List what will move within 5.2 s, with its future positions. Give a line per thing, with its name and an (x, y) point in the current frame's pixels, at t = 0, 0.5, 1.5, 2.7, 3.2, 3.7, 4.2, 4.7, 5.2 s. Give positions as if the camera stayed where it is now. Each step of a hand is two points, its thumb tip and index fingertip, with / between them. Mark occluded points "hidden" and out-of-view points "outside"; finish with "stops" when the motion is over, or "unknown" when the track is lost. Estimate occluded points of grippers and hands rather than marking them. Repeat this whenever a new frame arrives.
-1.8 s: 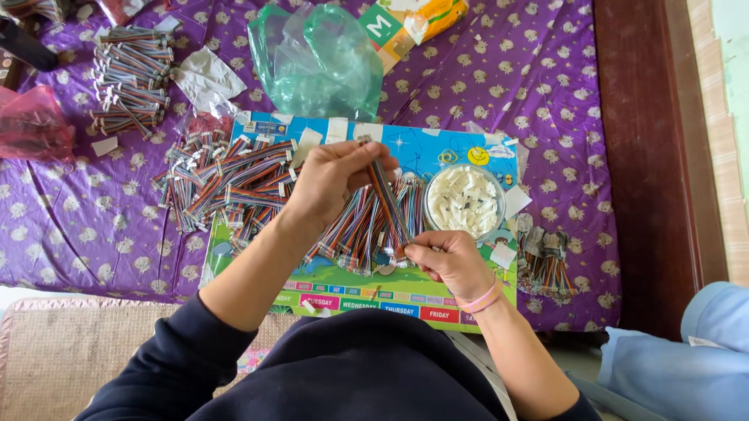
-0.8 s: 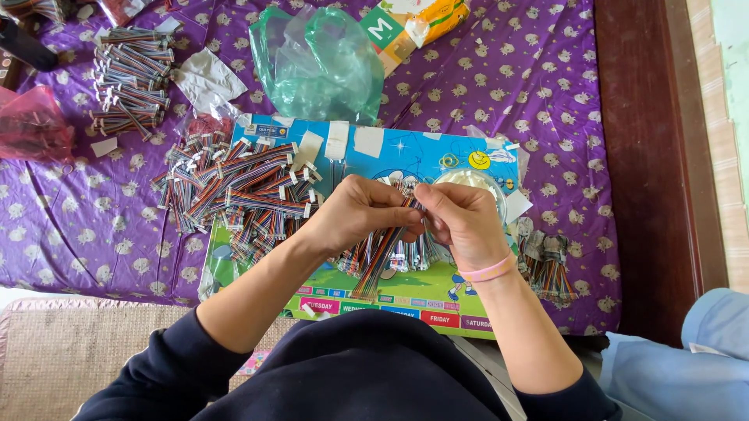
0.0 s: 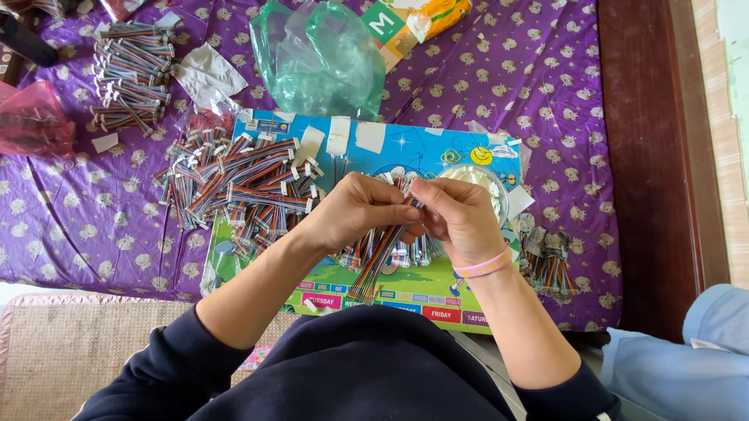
multicolored ribbon cable: (380, 251) (378, 250) (355, 256) (338, 246) stops
left hand: (419, 216)/(415, 226) (417, 216)/(414, 226) (399, 238)/(401, 242) (394, 247)/(398, 247) (393, 250)/(395, 250) (391, 251)/(397, 252) (390, 246)/(396, 248) (389, 243)/(394, 245) (389, 238)/(395, 240)
right hand: (415, 182)/(411, 194) (414, 189)/(408, 196) (404, 228)/(397, 217) (417, 236)/(407, 226) (416, 238)/(408, 226) (416, 242)/(405, 230) (413, 236)/(404, 226) (405, 235)/(400, 226) (402, 235)/(402, 228)

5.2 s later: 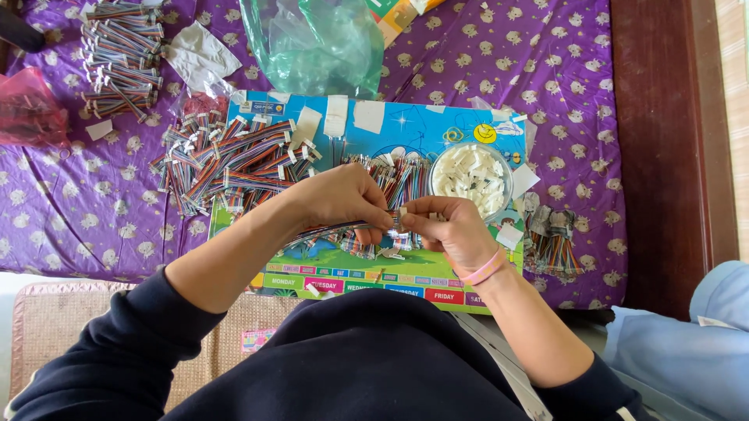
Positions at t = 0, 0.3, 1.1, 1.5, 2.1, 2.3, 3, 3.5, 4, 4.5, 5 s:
multicolored ribbon cable: (337, 228) (338, 227) (337, 230) (345, 226) (345, 227) (347, 226) (380, 216) (391, 215) (394, 209) hidden hidden
left hand: (389, 224)/(395, 226) (391, 224)/(394, 229) (384, 221)/(392, 234) (402, 217)/(406, 230) (395, 202)/(399, 212) (400, 200)/(402, 209) (391, 206)/(391, 220) (401, 204)/(395, 227) (393, 203)/(377, 221) (309, 177)/(303, 153) (396, 243)/(400, 218)
right hand: (402, 220)/(402, 213) (404, 223)/(403, 217) (397, 223)/(398, 218) (406, 220)/(406, 215) (412, 223)/(409, 218) (409, 223)/(406, 217) (406, 213)/(408, 205) (408, 211)/(409, 205) (401, 206)/(404, 200) (394, 248)/(394, 253) (404, 253)/(404, 251)

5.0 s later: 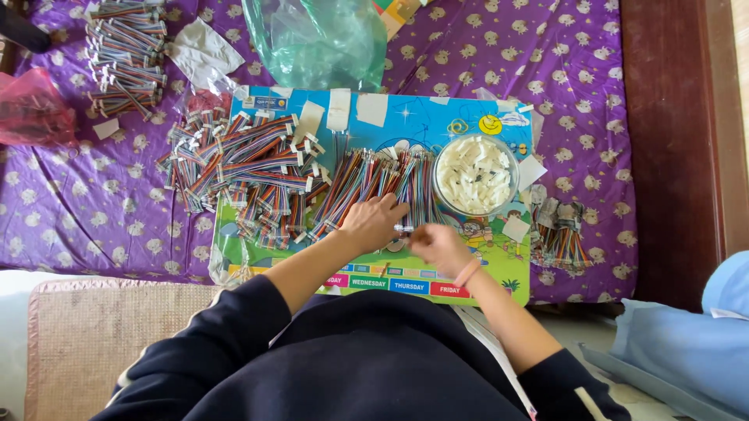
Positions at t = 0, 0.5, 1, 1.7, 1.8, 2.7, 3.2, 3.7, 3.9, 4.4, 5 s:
multicolored ribbon cable: hidden (412, 192) (402, 156) (410, 149) (410, 149) (393, 222) (388, 235) (383, 236) (382, 235) (383, 235) (378, 232)
left hand: (401, 235)/(405, 211) (412, 201)/(417, 202) (405, 195)/(427, 199) (422, 187)/(431, 203) (421, 182)/(432, 198) (426, 173)/(427, 184) (423, 201)/(417, 207) (421, 204)/(417, 208) (416, 202)/(413, 206) (415, 201)/(413, 205) (425, 200)/(425, 207)
right hand: (409, 245)/(409, 244) (434, 197)/(417, 207) (418, 207)/(414, 217) (413, 206)/(423, 219) (414, 204)/(427, 220) (440, 169)/(430, 192) (422, 164)/(436, 202) (423, 172)/(430, 201) (427, 174)/(423, 198) (429, 173)/(433, 205) (419, 165)/(420, 195)

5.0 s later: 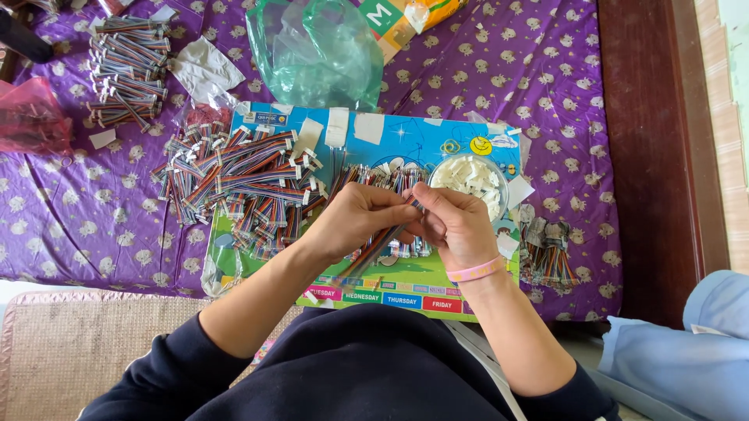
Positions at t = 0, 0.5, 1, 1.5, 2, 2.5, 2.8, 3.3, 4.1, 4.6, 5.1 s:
multicolored ribbon cable: (374, 243) (358, 248) (356, 249) (369, 239) (345, 238) (344, 234) (343, 236) (348, 241) (368, 226) (372, 230) (399, 225)
small white connector: hidden (416, 210) (415, 217) (415, 225) (411, 224) (409, 220) (406, 222) (409, 223) (413, 219) stops
left hand: (419, 214)/(419, 220) (401, 223)/(404, 226) (399, 230)/(401, 235) (405, 233)/(410, 239) (396, 238)/(400, 240) (396, 234)/(397, 238) (392, 238)/(394, 241) (402, 236)/(403, 243) (397, 209)/(395, 224) (399, 207)/(401, 222) (400, 215)/(395, 231)
right hand: (414, 180)/(415, 208) (421, 215)/(411, 200) (406, 225)/(401, 218) (412, 232)/(405, 223) (420, 229)/(409, 219) (413, 227)/(407, 218) (411, 230)/(406, 224) (408, 230)/(408, 223) (410, 223)/(409, 220) (416, 227)/(413, 220) (415, 226)/(416, 221)

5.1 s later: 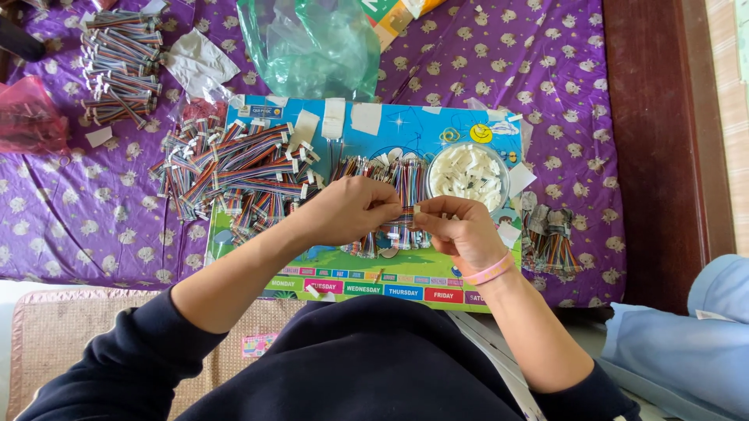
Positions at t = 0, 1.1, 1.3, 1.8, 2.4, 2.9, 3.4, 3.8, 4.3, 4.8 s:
multicolored ribbon cable: (396, 219) (366, 196) (362, 200) (292, 185) stops
multicolored ribbon cable: hidden hidden hidden hidden (406, 202) (418, 166) (398, 154) (394, 164) (392, 231) (383, 242)
small white connector: (417, 212) (425, 198) (422, 198) hidden hidden hidden hidden hidden hidden hidden
left hand: (397, 207)/(393, 224) (404, 204)/(389, 207) (409, 201)/(394, 210) (386, 223)/(379, 226) (418, 233)/(389, 231) (431, 206)/(412, 226) (412, 152)/(423, 162) (385, 98)/(397, 105) (429, 195)/(428, 201) (426, 206)/(422, 212)
right hand: (414, 218)/(414, 213) (427, 204)/(424, 200) (423, 202)/(420, 202) (408, 236)/(403, 237) (411, 219)/(406, 226) (431, 216)/(424, 216) (414, 213)/(418, 223) (405, 224)/(407, 231) (434, 171)/(427, 186) (421, 177)/(414, 189)

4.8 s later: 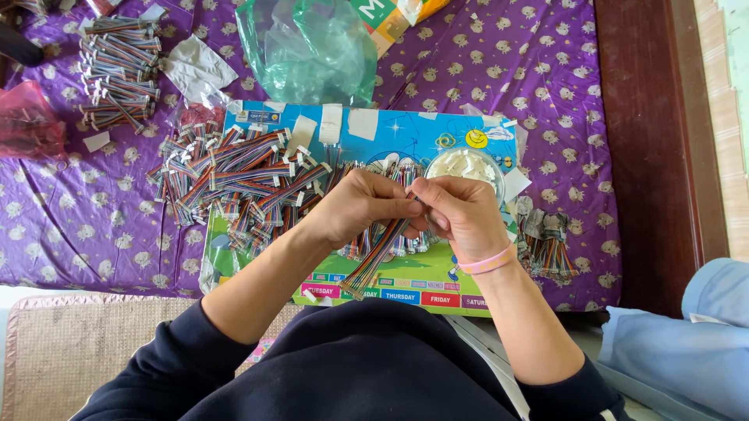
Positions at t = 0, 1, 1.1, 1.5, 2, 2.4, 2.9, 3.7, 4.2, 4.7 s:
multicolored ribbon cable: (380, 246) (374, 250) (373, 249) (363, 237) (349, 259) (334, 251) (336, 242) (335, 248) stops
left hand: (423, 210)/(419, 216) (413, 214)/(413, 220) (411, 216)/(410, 220) (395, 203)/(400, 211) (403, 242)/(404, 247) (390, 247)/(391, 251) (392, 240)/(393, 244) (391, 246)/(392, 249) (399, 242)/(397, 245) (390, 245)/(391, 250)
right hand: (417, 182)/(410, 193) (425, 190)/(430, 221) (421, 191)/(421, 217) (435, 203)/(419, 190) (406, 221)/(398, 206) (408, 230)/(399, 225) (415, 227)/(404, 218) (408, 233)/(404, 226) (409, 227)/(407, 219) (400, 237)/(397, 231)

